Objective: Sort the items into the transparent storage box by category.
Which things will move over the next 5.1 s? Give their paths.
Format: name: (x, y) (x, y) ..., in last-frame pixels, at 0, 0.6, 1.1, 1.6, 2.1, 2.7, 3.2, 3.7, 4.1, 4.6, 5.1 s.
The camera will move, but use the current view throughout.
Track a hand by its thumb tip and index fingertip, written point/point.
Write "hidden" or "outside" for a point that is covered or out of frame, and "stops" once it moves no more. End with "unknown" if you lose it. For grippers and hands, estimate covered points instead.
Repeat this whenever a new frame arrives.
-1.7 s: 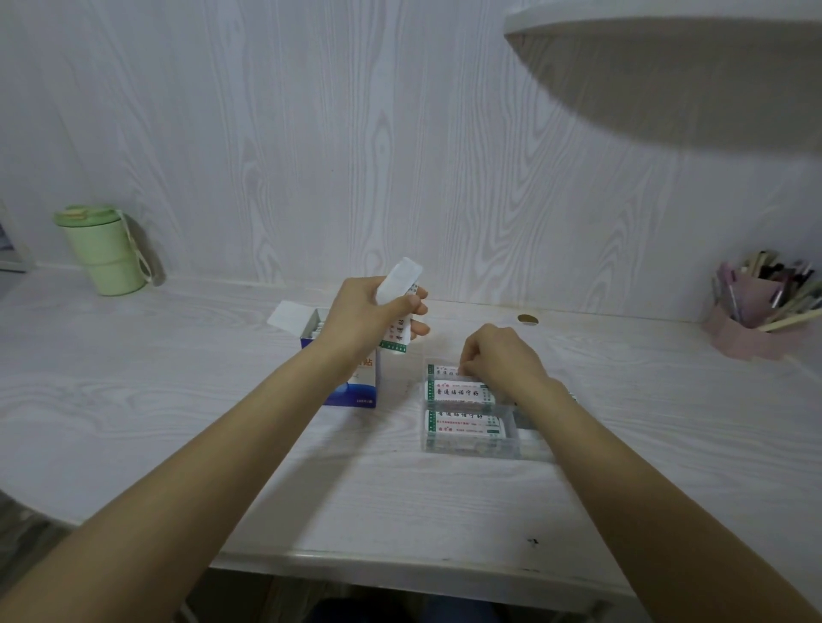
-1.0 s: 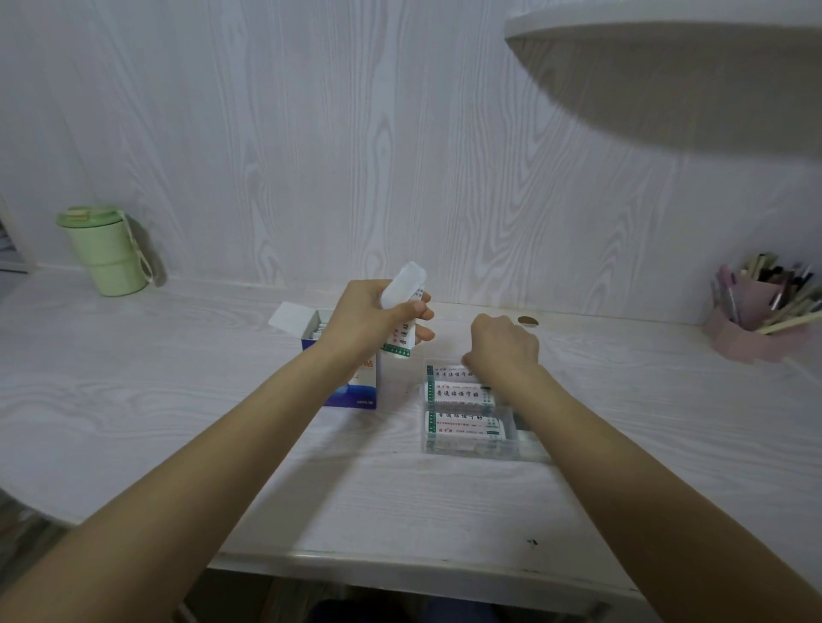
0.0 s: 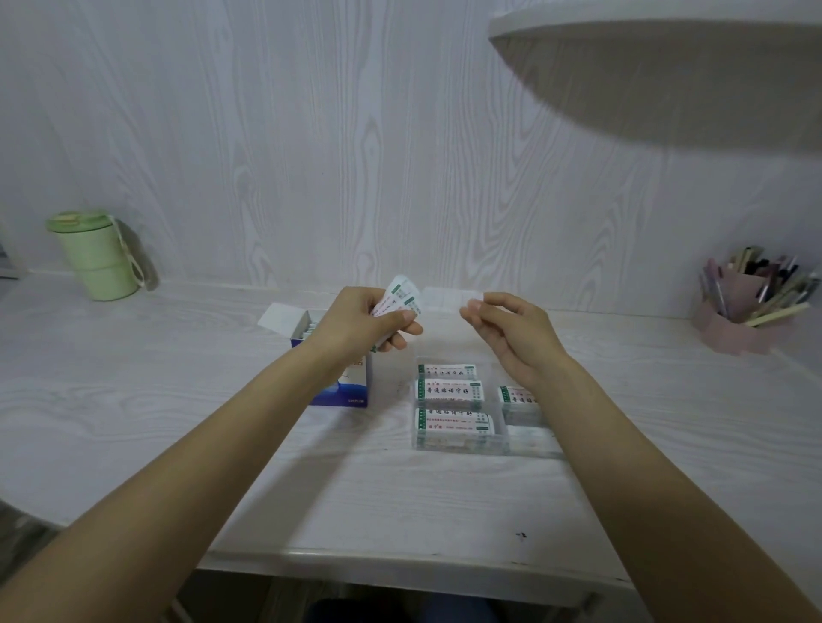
bunch of wrapped bandages: (397, 306) (398, 301) (409, 313) (405, 311) (383, 304) (397, 301) (447, 321) (459, 353) (448, 365) (451, 365) (446, 371)
green-edged wrapped bandage: (451, 299) (448, 365) (447, 371) (447, 371) (447, 371) hidden hidden hidden hidden hidden hidden
green-edged wrapped bandage: hidden hidden hidden (410, 347) (442, 329) (439, 371) (449, 370) hidden hidden hidden hidden
left hand: (411, 310)/(413, 310) (412, 308)/(415, 308) (431, 323)/(432, 325) (426, 319)/(425, 321) (383, 292)/(395, 302) (400, 292)/(407, 296) (453, 319)/(457, 343) (437, 347)/(446, 327) (427, 352)/(437, 347) (427, 352)/(439, 349) (430, 356)/(437, 354)
right hand: (471, 305)/(480, 300) (453, 363)/(453, 357) (423, 313)/(422, 307) (427, 328)/(432, 309) (459, 322)/(460, 325) (447, 365)/(449, 368) (459, 284)/(445, 312) (477, 347)/(473, 340) (464, 362)/(460, 363) (466, 356)/(461, 354) (460, 362)/(459, 358)

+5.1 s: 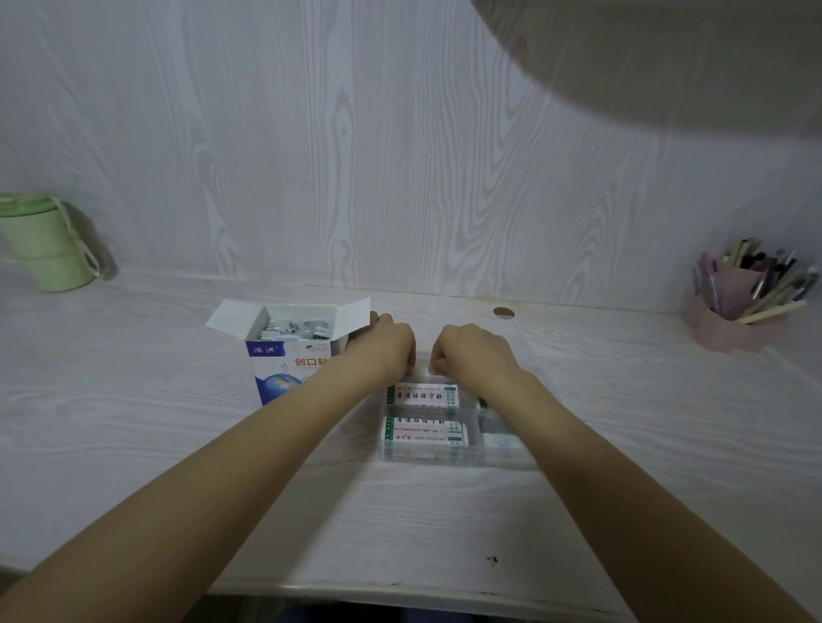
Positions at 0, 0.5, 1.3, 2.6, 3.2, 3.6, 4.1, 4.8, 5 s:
bunch of wrapped bandages: hidden hidden hidden (310, 312) (412, 296) (481, 312) (446, 310) (478, 320) (471, 321)
green-edged wrapped bandage: hidden hidden hidden hidden hidden (499, 350) (507, 400) stops
green-edged wrapped bandage: hidden hidden hidden hidden hidden hidden (463, 332) (489, 351) (486, 340)
left hand: (404, 356)/(413, 353) (407, 359)/(406, 352) (429, 336)/(432, 330) (305, 350)/(299, 308) (407, 303)/(418, 306) (476, 331)/(483, 333) (446, 329)/(445, 323) (474, 337)/(484, 339) (454, 322)/(470, 337)
right hand: (436, 362)/(436, 357) (425, 364)/(437, 355) (457, 323)/(445, 325) (332, 297)/(332, 298) (432, 297)/(433, 282) (517, 345)/(521, 320) (521, 387)/(516, 386) (495, 350)/(494, 338) (509, 334)/(507, 330)

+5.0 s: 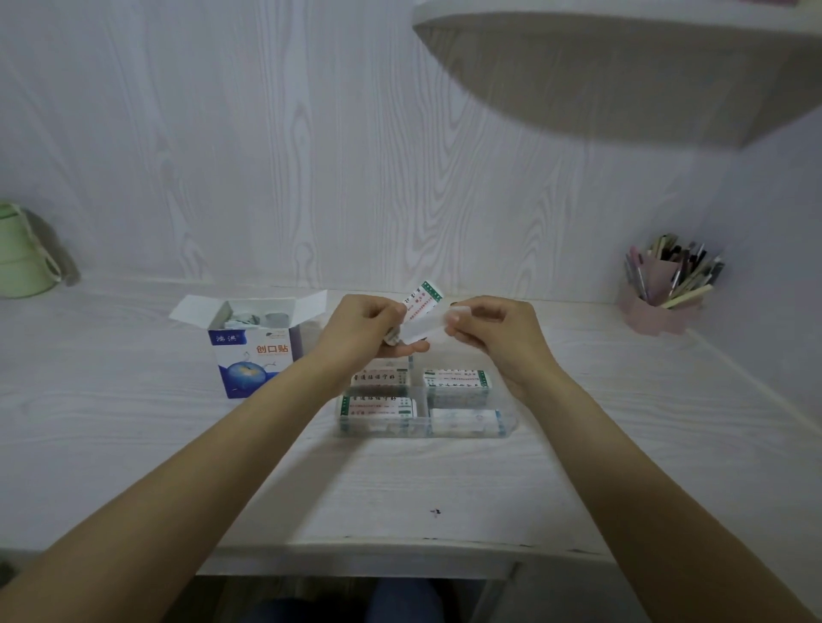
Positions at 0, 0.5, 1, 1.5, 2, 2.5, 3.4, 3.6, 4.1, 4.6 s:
green-edged wrapped bandage: (429, 322) (452, 359) (454, 377) (454, 377) hidden hidden hidden hidden hidden hidden
green-edged wrapped bandage: hidden hidden (420, 301) (457, 343) (453, 374) (454, 377) hidden hidden hidden hidden
left hand: (400, 307)/(415, 320) (393, 294)/(403, 306) (402, 300)/(409, 311) (401, 298)/(409, 307) (409, 298)/(415, 308) (419, 305)/(423, 314) (389, 344)/(428, 338) (389, 344)/(428, 337) (350, 290)/(379, 278) (232, 304)/(239, 292)
right hand: (448, 316)/(446, 313) (465, 346)/(455, 348) (440, 319)/(436, 352) (474, 331)/(472, 330) (455, 355)/(456, 364) (453, 306)/(445, 337) (439, 339)/(462, 376) (438, 337)/(461, 362) (416, 295)/(410, 317) (279, 294)/(269, 292)

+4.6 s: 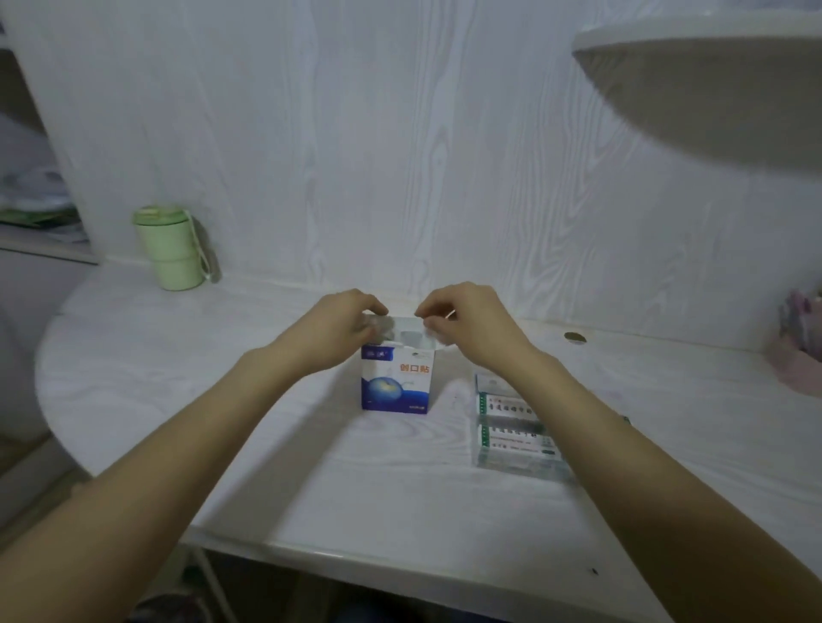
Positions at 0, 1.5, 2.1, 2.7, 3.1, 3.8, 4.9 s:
bunch of wrapped bandages: hidden (405, 316) (422, 280) (471, 267) (513, 292) (522, 295) (531, 310)
green-edged wrapped bandage: hidden hidden hidden (477, 293) (566, 332) (596, 415) (604, 420)
green-edged wrapped bandage: hidden hidden hidden hidden (524, 310) (538, 309) (577, 344)
left hand: (382, 320)/(384, 307) (401, 319)/(397, 319) (426, 307)/(427, 300) (480, 264)/(489, 285) (524, 292)/(527, 297) (532, 293)/(535, 298) (556, 328)/(545, 318)
right hand: (426, 315)/(414, 311) (412, 312)/(406, 293) (430, 282)/(422, 270) (497, 279)/(498, 251) (568, 332)/(566, 317) (568, 367)/(597, 411) (597, 334)/(593, 327)

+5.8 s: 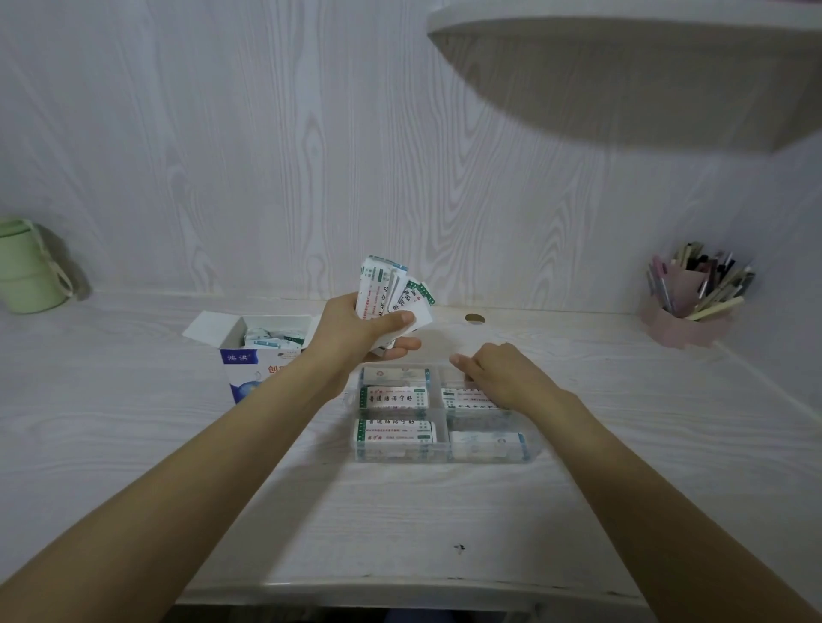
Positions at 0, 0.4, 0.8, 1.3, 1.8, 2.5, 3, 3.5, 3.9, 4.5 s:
bunch of wrapped bandages: (389, 297) (385, 298) (390, 305) (330, 284) (334, 287) (370, 302) (417, 311) (407, 316) stops
pale blue wrapped bandage: (407, 322) (404, 324) (410, 337) (414, 346) (390, 374) (392, 379) hidden hidden hidden hidden
green-edged wrapped bandage: hidden hidden hidden (354, 297) (355, 300) (402, 336) (438, 349) (470, 336) (467, 387) (464, 397)
left hand: (413, 316)/(404, 301) (410, 320)/(401, 306) (413, 320)/(410, 314) (348, 290)/(343, 280) (353, 294)/(349, 284) (393, 307)/(399, 312) (435, 332)/(434, 328) (422, 328)/(422, 322) stops
right hand: (452, 352)/(474, 390) (449, 331)/(443, 359) (430, 335)/(433, 324) (434, 345)/(437, 339) (413, 367)/(403, 369) (416, 325)/(422, 313) (450, 330)/(459, 325) (480, 331)/(490, 322) (473, 369)/(474, 372) (449, 356)/(474, 385)

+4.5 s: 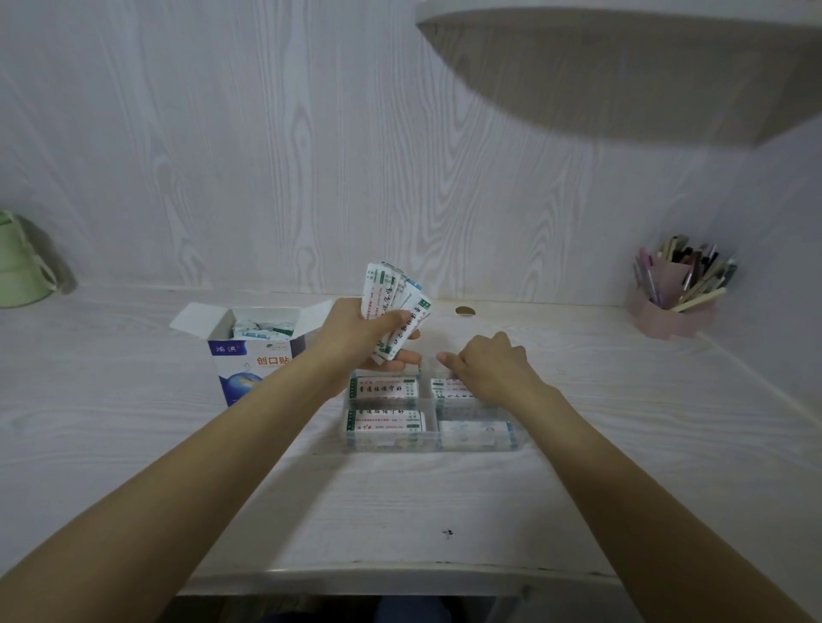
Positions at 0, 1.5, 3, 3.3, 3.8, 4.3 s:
bunch of wrapped bandages: (392, 304) (382, 304) (303, 305) (305, 305) (327, 328) (341, 346)
green-edged wrapped bandage: (405, 328) (454, 387) (441, 392) (441, 392) (441, 392) hidden
pale blue wrapped bandage: hidden hidden (392, 335) (386, 353) (378, 370) (378, 370)
green-edged wrapped bandage: hidden hidden (279, 292) (281, 293) (308, 313) (346, 344)
left hand: (408, 314)/(408, 308) (397, 321)/(395, 310) (308, 318)/(306, 307) (310, 318)/(308, 307) (336, 343)/(333, 332) (347, 315)/(372, 332)
right hand: (439, 347)/(464, 376) (443, 354)/(472, 380) (423, 321)/(416, 306) (411, 338)/(409, 332) (361, 275)/(363, 276) (357, 320)/(354, 308)

